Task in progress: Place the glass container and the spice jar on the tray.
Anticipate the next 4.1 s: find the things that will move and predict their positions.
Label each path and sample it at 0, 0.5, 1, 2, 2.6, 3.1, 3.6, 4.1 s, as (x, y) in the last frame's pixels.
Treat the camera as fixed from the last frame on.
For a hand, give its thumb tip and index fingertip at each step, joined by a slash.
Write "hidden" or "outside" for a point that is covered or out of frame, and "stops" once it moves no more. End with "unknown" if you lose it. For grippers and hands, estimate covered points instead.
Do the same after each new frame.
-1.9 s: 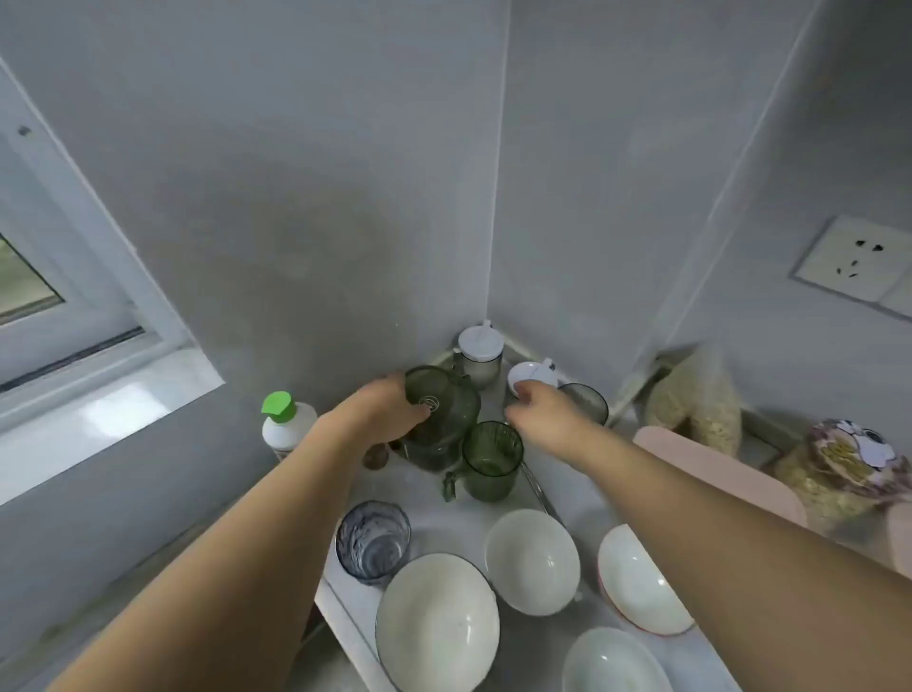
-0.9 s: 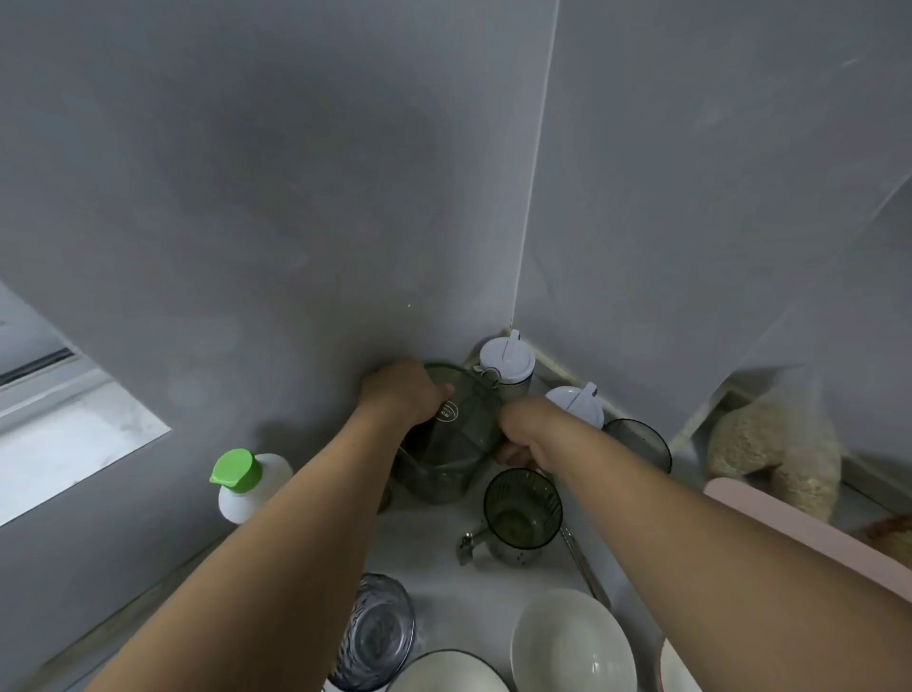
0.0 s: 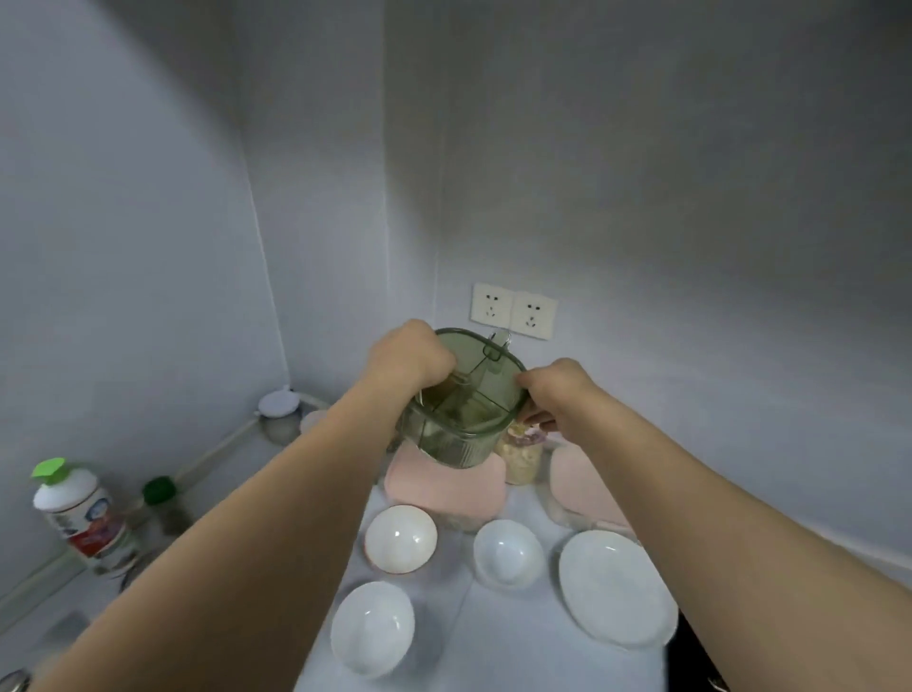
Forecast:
green lidded glass container: (465, 397) outside outside outside outside outside outside outside
left hand: (450, 356)/(432, 358) outside outside outside outside outside outside outside
right hand: (520, 385)/(522, 405) outside outside outside unknown

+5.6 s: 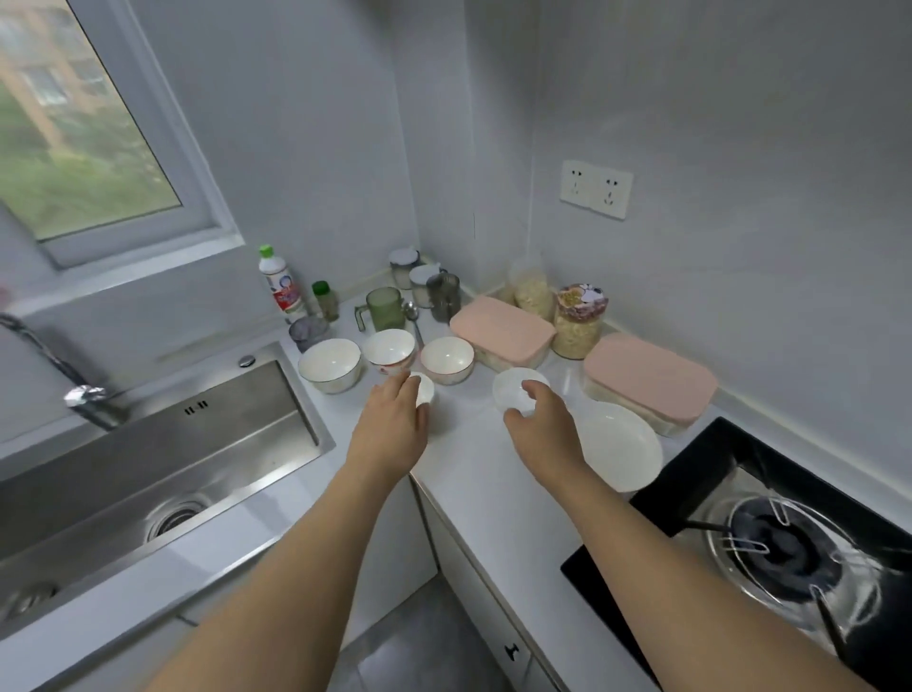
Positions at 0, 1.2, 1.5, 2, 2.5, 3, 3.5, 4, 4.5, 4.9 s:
white-lidded spice jar: (406, 267) (406, 267) (406, 265) (417, 272) (396, 260) (407, 241) (493, 257) (654, 378) outside outside
white-lidded spice jar: (425, 284) (425, 284) (425, 284) (422, 286) (405, 266) (421, 233) (511, 279) (688, 470) outside hidden
left hand: (421, 405)/(413, 381) (369, 250)/(370, 238) (395, 255)/(392, 245) (410, 265)/(405, 245) (390, 251)/(387, 232) (398, 232)/(396, 208) (474, 254)/(478, 226) (626, 397)/(652, 347) outside outside
right hand: (513, 409)/(525, 378) (399, 256)/(409, 240) (411, 276)/(413, 250) (422, 283)/(413, 262) (397, 266)/(400, 242) (409, 235)/(421, 212) (489, 278)/(516, 248) (647, 483)/(715, 440) outside unknown

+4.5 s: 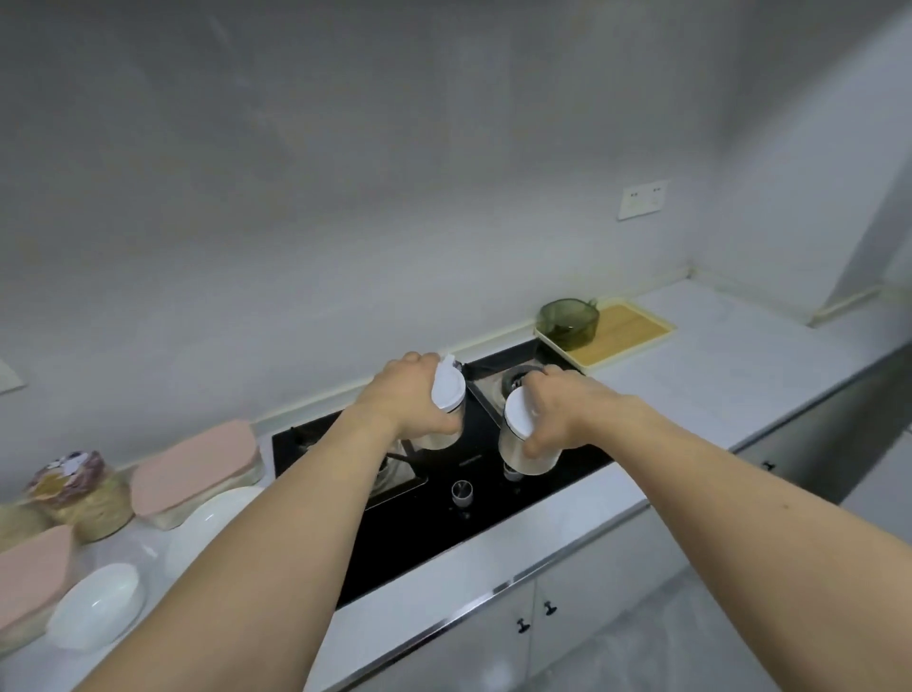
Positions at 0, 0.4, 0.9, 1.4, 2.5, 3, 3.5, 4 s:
white-lidded spice jar: (443, 399) (526, 349) (617, 316) (657, 296) (608, 316) (602, 318) (603, 317) (610, 309)
white-lidded spice jar: (524, 427) (606, 367) (695, 329) (724, 305) (628, 307) (618, 315) (618, 315) (626, 309)
left hand: (457, 422)/(444, 374) (538, 365)/(524, 329) (626, 330)/(607, 301) (660, 310)/(634, 280) (611, 339)/(594, 314) (607, 342)/(580, 312) (608, 341)/(579, 313) (613, 333)/(580, 308)
right hand: (521, 446)/(524, 389) (609, 384)/(609, 346) (697, 346)/(694, 316) (725, 320)/(709, 289) (627, 323)/(616, 301) (619, 333)/(607, 308) (618, 335)/(606, 309) (625, 329)/(615, 296)

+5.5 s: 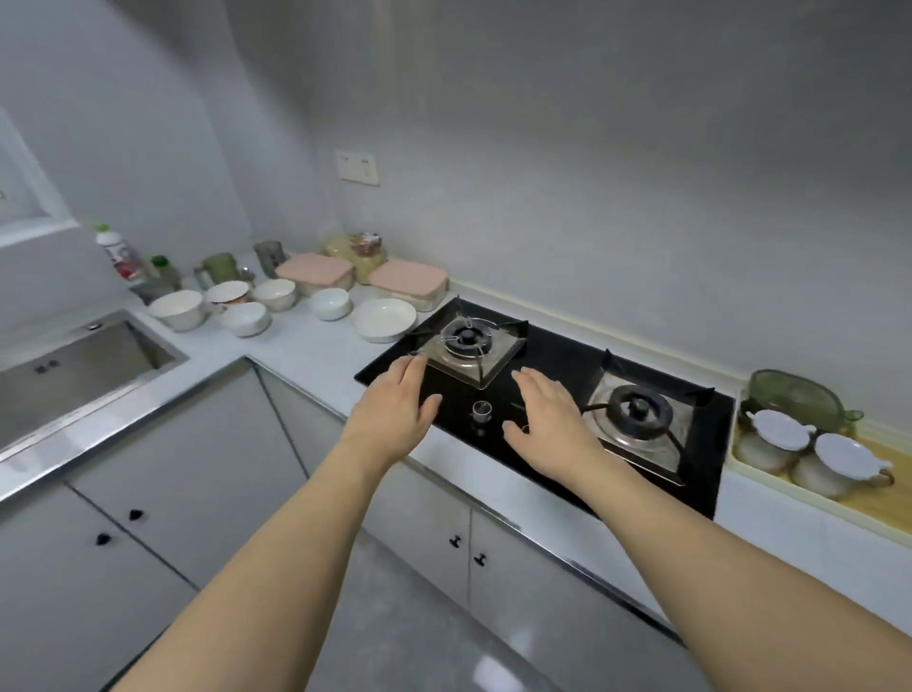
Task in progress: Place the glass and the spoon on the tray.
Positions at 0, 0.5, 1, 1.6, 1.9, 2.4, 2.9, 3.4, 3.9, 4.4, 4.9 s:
green ribbed glass mug: (219, 268) (219, 268) (219, 268) (219, 268) (219, 268) (219, 268) (219, 268) (216, 267) (220, 231) (288, 207) (378, 240)
grey ribbed glass mug: (269, 257) (269, 257) (269, 257) (269, 257) (269, 257) (269, 257) (269, 257) (263, 261) (262, 228) (327, 220) (423, 271)
left hand: (439, 390)/(422, 348) (172, 389)/(163, 356) (135, 357)/(126, 333) (173, 274)/(163, 258) (162, 253)/(152, 238) (163, 214)/(159, 198) (204, 248)/(205, 233) (212, 263)/(214, 250) (219, 229)/(214, 216) (287, 207)/(287, 193) (367, 246)/(386, 216)
right hand: (504, 416)/(515, 365) (252, 396)/(264, 349) (208, 360)/(217, 322) (224, 279)/(231, 254) (217, 264)/(223, 244) (222, 220)/(230, 204) (247, 236)/(254, 218) (251, 255)/(252, 235) (237, 221)/(258, 203) (296, 208)/(325, 187) (378, 256)/(429, 227)

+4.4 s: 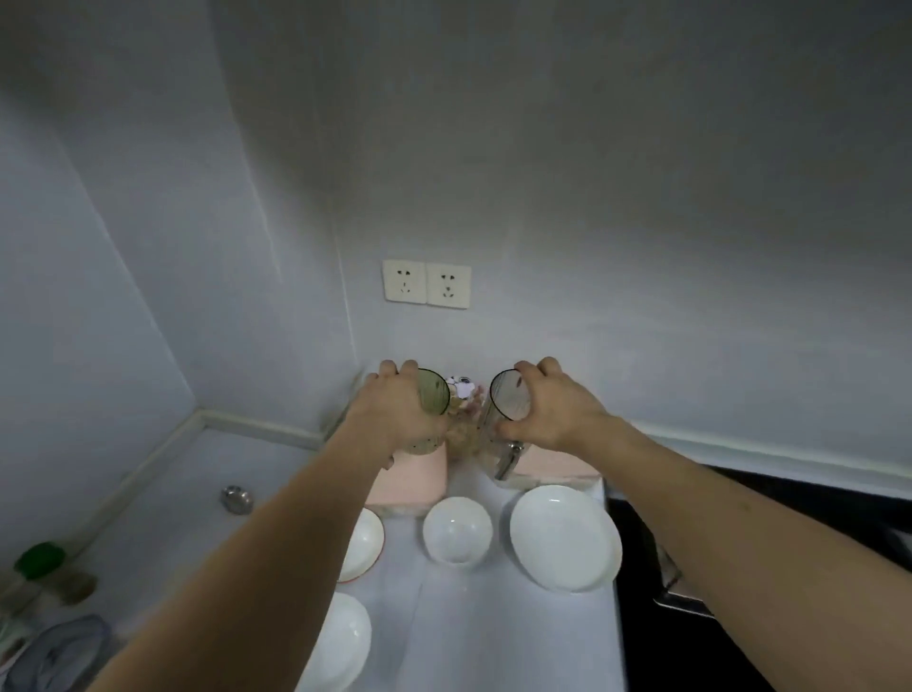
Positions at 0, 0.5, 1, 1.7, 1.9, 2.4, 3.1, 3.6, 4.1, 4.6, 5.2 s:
green ribbed glass mug: (426, 407) (846, 528) outside outside outside outside outside outside outside stops
grey ribbed glass mug: (506, 415) outside outside outside outside outside outside outside outside outside outside
left hand: (452, 419)/(415, 377) (910, 582)/(846, 471) outside outside outside outside outside outside outside outside outside
right hand: (493, 427)/(513, 363) outside outside outside outside outside outside outside outside outside outside

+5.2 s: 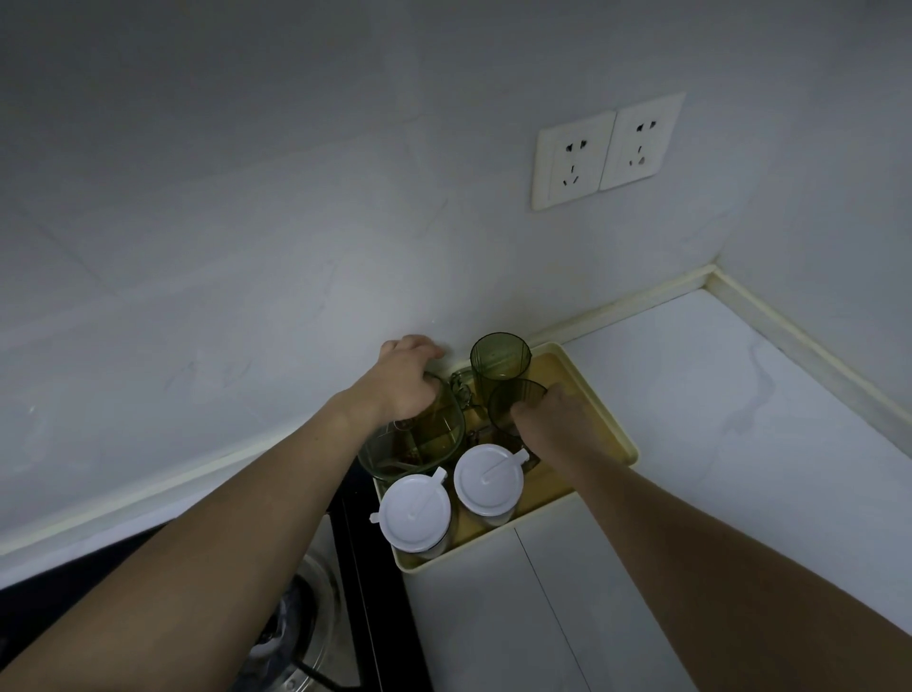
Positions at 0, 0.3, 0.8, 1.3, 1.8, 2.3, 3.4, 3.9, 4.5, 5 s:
left hand: (433, 377)/(442, 343) (435, 379)/(438, 349) (387, 420)/(380, 369) (88, 658)/(85, 555) unknown
right hand: (522, 407)/(535, 406) (538, 402)/(558, 397) (499, 453)/(528, 413) (268, 652)/(307, 542) outside unknown

